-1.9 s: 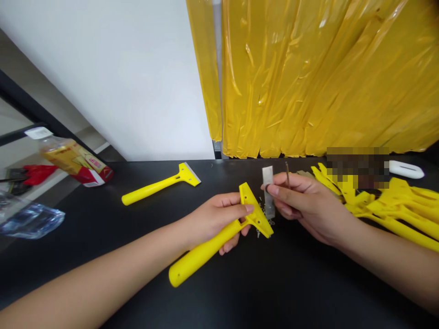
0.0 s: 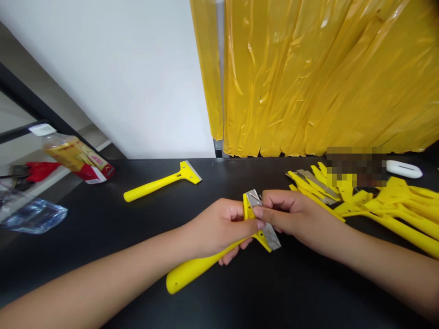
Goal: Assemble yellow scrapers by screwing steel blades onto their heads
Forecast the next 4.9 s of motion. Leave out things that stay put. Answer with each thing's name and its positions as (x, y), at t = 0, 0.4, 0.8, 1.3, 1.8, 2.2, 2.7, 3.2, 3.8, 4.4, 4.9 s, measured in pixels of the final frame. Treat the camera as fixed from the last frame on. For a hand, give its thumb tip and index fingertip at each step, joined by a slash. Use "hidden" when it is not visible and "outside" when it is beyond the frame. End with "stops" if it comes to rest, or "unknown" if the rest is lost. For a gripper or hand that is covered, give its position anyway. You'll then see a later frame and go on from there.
yellow scraper handle: (214, 259) (215, 241) (215, 240) (214, 239) (214, 239) (214, 239) (214, 239) (213, 251) stops
steel blade: (264, 220) (254, 202) (252, 201) (251, 201) (251, 201) (252, 202) (251, 202) (260, 218) (263, 215) (264, 216) (268, 219)
yellow blade cover plate: hidden (311, 207) (285, 208) (284, 202) (289, 204) (291, 200) (293, 200) (266, 211) (260, 214) (259, 217) (259, 222)
small screwdriver: (259, 200) (278, 198) (290, 197) (285, 192) (287, 194) (292, 190) (281, 186) (270, 194) (264, 202) (264, 209) (263, 212)
left hand: (268, 225)/(249, 240) (259, 205)/(246, 223) (256, 203)/(245, 220) (254, 203)/(244, 219) (255, 203)/(244, 219) (255, 203)/(245, 220) (255, 204)/(244, 220) (260, 218)/(252, 232) (254, 204)/(256, 227) (258, 202)/(256, 228) (264, 210)/(255, 232)

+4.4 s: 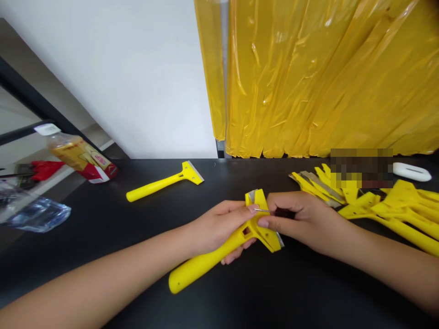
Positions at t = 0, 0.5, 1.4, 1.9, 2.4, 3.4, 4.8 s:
yellow scraper handle: (217, 254) (217, 255) (216, 250) (217, 249) (253, 207) (222, 244) (215, 230)
steel blade: (268, 218) (272, 222) (262, 203) (260, 201) (255, 195) (253, 185) (241, 177)
yellow blade cover plate: (265, 222) (266, 227) (256, 210) (255, 206) (256, 205) (251, 193) (237, 181)
small screwdriver: (268, 211) (267, 215) (274, 195) (270, 197) (276, 196) (280, 186) (264, 208)
left hand: (262, 205)/(260, 231) (268, 212)/(259, 234) (260, 207)/(256, 220) (257, 204)/(253, 217) (243, 212)/(241, 212) (257, 195)/(261, 218) (243, 184)/(247, 205)
right hand: (257, 221)/(279, 231) (253, 228)/(262, 232) (260, 206)/(273, 221) (258, 211)/(270, 220) (261, 205)/(274, 228) (263, 201)/(276, 212) (267, 207)/(265, 210)

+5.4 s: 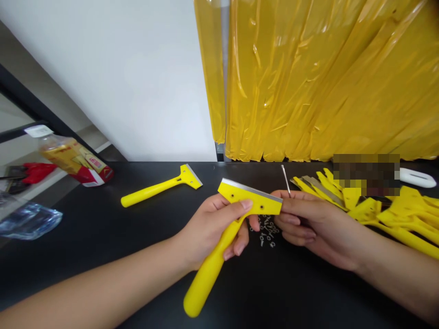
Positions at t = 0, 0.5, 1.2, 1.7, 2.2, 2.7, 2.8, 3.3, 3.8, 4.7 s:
yellow scraper handle: (218, 253) (216, 251) (214, 250) (209, 228) (209, 231) stops
steel blade: (252, 189) (249, 187) (246, 188) (232, 175) (235, 178) (243, 185) stops
yellow blade cover plate: (250, 199) (246, 197) (244, 196) (231, 182) (234, 186) (240, 192) stops
small screwdriver: (289, 190) (290, 194) (279, 186) (285, 184) (292, 182) (284, 179) (285, 178) (283, 180) (282, 181) (288, 176)
left hand: (252, 198)/(257, 229) (250, 195)/(248, 225) (250, 197)/(248, 217) (237, 183)/(233, 199) (240, 186)/(234, 202) (245, 192)/(237, 211) stops
right hand: (271, 203)/(283, 215) (273, 200)/(284, 213) (265, 200)/(272, 214) unknown

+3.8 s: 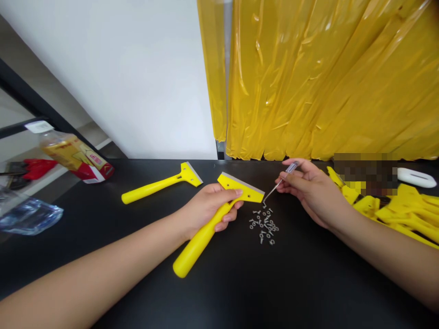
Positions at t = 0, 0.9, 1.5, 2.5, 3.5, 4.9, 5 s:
steel blade: (244, 183) (243, 183) (244, 183) (246, 188) stops
yellow blade cover plate: (241, 190) (241, 190) (241, 190) (243, 195) stops
small screwdriver: (283, 179) (289, 174) (287, 179) (301, 197) (293, 219) (283, 205) (289, 209)
small metal screw: (264, 204) (267, 198) (268, 198) (254, 203) (254, 208) stops
left hand: (245, 190)/(237, 208) (244, 191)/(237, 209) (246, 192)/(237, 209) (249, 196)/(238, 214) (251, 202)/(239, 217) stops
right hand: (280, 172)/(285, 164) (285, 172)/(289, 159) (280, 184)/(277, 168) (294, 204)/(302, 183) (283, 226)/(272, 217) (301, 215)/(285, 205) (301, 212)/(293, 207)

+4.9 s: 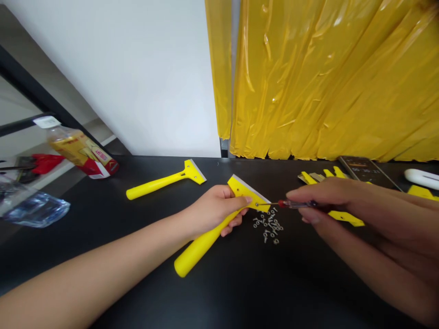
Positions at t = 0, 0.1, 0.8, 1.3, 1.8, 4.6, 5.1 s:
right hand: (310, 214)/(293, 205) (309, 211)/(301, 206) (297, 211)/(296, 218) (297, 211)/(298, 214) (290, 211)/(308, 222) unknown

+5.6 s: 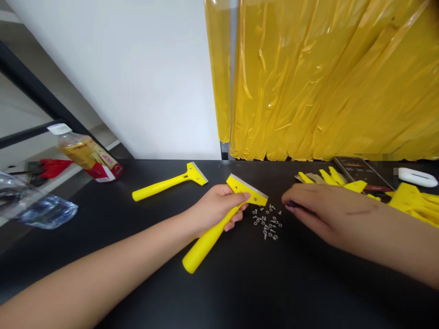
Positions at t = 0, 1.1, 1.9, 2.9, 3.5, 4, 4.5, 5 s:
yellow scraper handle: (217, 229) (216, 229) (217, 230) (217, 228) (224, 217) (224, 214) (243, 243) (241, 239)
steel blade: (250, 185) (251, 186) (249, 184) (247, 182) (248, 173) (252, 174) (294, 216) (288, 212)
yellow blade cover plate: (247, 191) (248, 192) (246, 190) (244, 188) (246, 180) (250, 180) (286, 224) (281, 219)
small screwdriver: (291, 205) (296, 208) (285, 200) (287, 200) (287, 216) (285, 216) (299, 194) (303, 193)
left hand: (251, 194)/(243, 209) (252, 195)/(243, 210) (252, 195)/(243, 209) (250, 191)/(243, 206) (244, 180)/(242, 184) (248, 184)/(249, 188) (277, 223)/(281, 235) (273, 221)/(277, 231)
right hand: (294, 206)/(283, 209) (293, 208)/(284, 210) (291, 204)/(297, 215) (287, 204)/(297, 213) (285, 212)/(269, 213) (278, 211)/(273, 216) (270, 203)/(271, 212) (277, 198)/(280, 213)

